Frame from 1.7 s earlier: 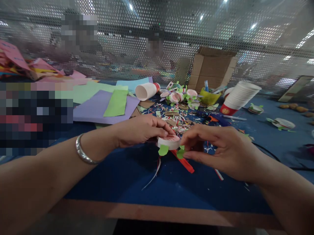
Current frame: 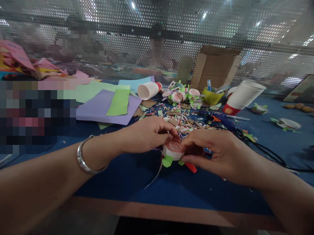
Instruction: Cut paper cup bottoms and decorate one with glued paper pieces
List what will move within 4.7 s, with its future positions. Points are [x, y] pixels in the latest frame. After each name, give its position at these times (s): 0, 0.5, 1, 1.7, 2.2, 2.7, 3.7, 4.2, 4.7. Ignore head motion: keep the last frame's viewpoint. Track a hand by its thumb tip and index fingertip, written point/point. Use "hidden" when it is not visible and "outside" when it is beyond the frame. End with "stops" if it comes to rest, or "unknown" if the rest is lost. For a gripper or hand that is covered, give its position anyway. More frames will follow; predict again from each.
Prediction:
paper cup bottom with red grid pattern and purple strip: [174, 148] [175, 141] [178, 144] [173, 118] [167, 116] [168, 122] [168, 118] stops
blue hot glue gun: [223, 119] [223, 119] [223, 119] [224, 118] [224, 118] [230, 110] [233, 102] [227, 111] [229, 111]
small green paper piece: [181, 162] [184, 151] hidden hidden hidden hidden hidden hidden hidden
left hand: [172, 139]/[177, 144] [175, 131]/[178, 134] [188, 131]/[182, 118] [178, 116]/[176, 116] [174, 106]/[173, 111] [178, 114]/[171, 121] [173, 125]/[169, 118] stops
right hand: [184, 158]/[181, 157] [187, 148]/[183, 144] [182, 141]/[183, 132] [213, 111]/[215, 111] [223, 120]/[230, 123] [228, 107]/[225, 108] [219, 120]/[230, 131] [212, 129]/[226, 138] [213, 129]/[221, 135]

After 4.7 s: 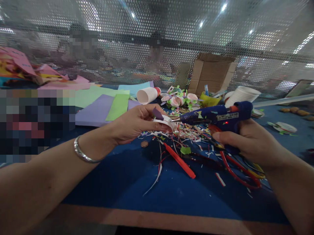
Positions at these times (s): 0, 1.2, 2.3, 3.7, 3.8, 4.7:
paper cup bottom with red grid pattern and purple strip: [164, 125] [164, 124] [162, 116] [163, 116] [164, 117] [167, 128]
blue hot glue gun: [225, 117] [229, 115] [231, 114] [226, 109] [221, 112] [220, 122]
left hand: [170, 129]/[166, 123] [171, 125]/[165, 124] [169, 115]/[164, 118] [170, 115]/[166, 119] [170, 117]/[166, 119] [167, 131]/[167, 127]
right hand: [210, 135]/[218, 140] [213, 131]/[213, 131] [213, 129]/[214, 131] [211, 119]/[227, 129] [211, 120]/[224, 128] [187, 151]/[191, 149]

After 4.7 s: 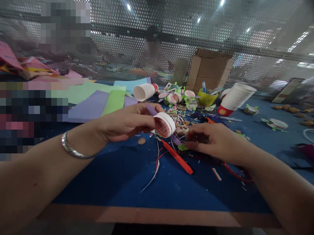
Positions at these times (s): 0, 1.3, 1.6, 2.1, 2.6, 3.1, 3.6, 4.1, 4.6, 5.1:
paper cup bottom with red grid pattern and purple strip: [164, 125] [175, 142] [177, 144] [178, 148] [180, 143] [167, 137] [167, 144] [168, 149] [168, 151] [161, 130]
small green paper piece: [183, 147] hidden hidden [188, 131] [191, 125] [196, 138] [189, 155] [187, 157] [181, 142] [177, 132]
left hand: [165, 127]/[164, 123] [175, 142]/[176, 138] [176, 145]/[177, 142] [179, 148]/[181, 146] [180, 141]/[182, 140] [173, 132]/[179, 128] [177, 139]/[182, 127] [177, 144]/[183, 131] [179, 146]/[185, 133] [167, 126]/[172, 116]
right hand: [185, 147]/[189, 145] [189, 143]/[187, 144] [188, 141]/[184, 142] [187, 136]/[183, 133] [185, 132]/[186, 128] [191, 139]/[192, 138] [183, 156]/[182, 138] [182, 157]/[178, 144] [183, 159]/[175, 150] [192, 135]/[189, 133]

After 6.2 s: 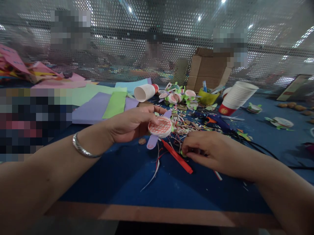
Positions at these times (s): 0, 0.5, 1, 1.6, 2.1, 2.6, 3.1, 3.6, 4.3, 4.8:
paper cup bottom with red grid pattern and purple strip: [160, 127] [161, 125] [162, 126] [162, 127] [162, 127] [166, 128] [168, 131] [169, 133] [170, 137] [171, 138]
small green paper piece: [173, 129] [174, 129] [175, 129] [174, 130] [174, 127] [174, 124] [174, 120] [174, 122] [177, 126] [177, 127]
small green paper piece: [183, 153] [183, 155] [182, 154] [189, 146] [189, 142] [189, 136] [185, 134] [182, 136] stops
left hand: [164, 125]/[166, 114] [164, 124]/[165, 112] [164, 124]/[166, 113] [164, 124]/[166, 114] [165, 126]/[166, 114] [169, 128]/[167, 115] [166, 134]/[168, 121] [170, 137]/[168, 124] [171, 140]/[171, 127] [172, 142]/[171, 128]
right hand: [188, 153]/[185, 157] [185, 157]/[184, 156] [185, 153]/[181, 155] [194, 143]/[190, 145] [188, 147]/[188, 147] [189, 135]/[189, 135] [186, 134]/[188, 131] [185, 136]/[186, 131] [182, 138]/[184, 134] [179, 143]/[182, 134]

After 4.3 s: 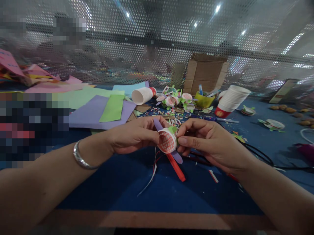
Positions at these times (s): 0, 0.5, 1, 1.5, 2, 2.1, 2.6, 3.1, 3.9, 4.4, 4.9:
paper cup bottom with red grid pattern and purple strip: [167, 141] [167, 142] [167, 140] [167, 139] [166, 135] [166, 136] [169, 145] [171, 148] [169, 136] [171, 138] [171, 133]
small green paper piece: [173, 130] [173, 131] [173, 128] [173, 127] [170, 124] [170, 124] hidden hidden hidden hidden hidden
small green paper piece: [178, 140] [177, 141] [179, 137] [180, 136] [178, 132] [179, 132] [176, 136] [175, 132] [174, 125] [176, 124] [172, 121]
left hand: [167, 144]/[168, 131] [169, 146]/[168, 132] [168, 144]/[167, 130] [169, 142]/[167, 129] [168, 139]/[163, 125] [168, 139]/[163, 125] [172, 146]/[169, 135] [176, 150]/[171, 139] [172, 136]/[164, 126] [175, 137]/[167, 127] [174, 137]/[165, 127]
right hand: [177, 142]/[179, 138] [175, 147]/[178, 138] [177, 144]/[178, 134] [177, 143]/[178, 132] [180, 135]/[181, 131] [182, 133]/[182, 130] [178, 135]/[179, 132] [176, 139]/[174, 135] [181, 132]/[179, 128] [179, 133]/[180, 138] [183, 124]/[181, 131]

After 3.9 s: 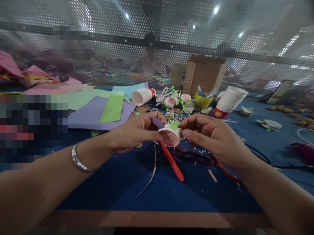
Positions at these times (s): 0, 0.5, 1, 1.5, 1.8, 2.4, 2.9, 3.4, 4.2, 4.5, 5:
paper cup bottom with red grid pattern and purple strip: [169, 136] [171, 137] [171, 133] [161, 127] [167, 142] [166, 147] [165, 146] [163, 144] [167, 137] [175, 126] [171, 124]
left hand: [171, 136]/[164, 127] [175, 137]/[166, 128] [174, 137]/[165, 127] [169, 124]/[164, 123] [173, 142]/[166, 119] [175, 142]/[169, 125] [172, 140]/[169, 124] [171, 139]/[168, 123] [173, 123]/[165, 114] [173, 126]/[160, 107] [173, 131]/[160, 107]
right hand: [181, 132]/[179, 128] [179, 133]/[180, 138] [183, 124]/[180, 131] [182, 126]/[184, 129] [175, 138]/[176, 130] [180, 129]/[184, 132] [179, 132]/[185, 136] [180, 130]/[184, 135] [170, 146]/[171, 128] [178, 135]/[181, 119] [175, 133]/[181, 118]

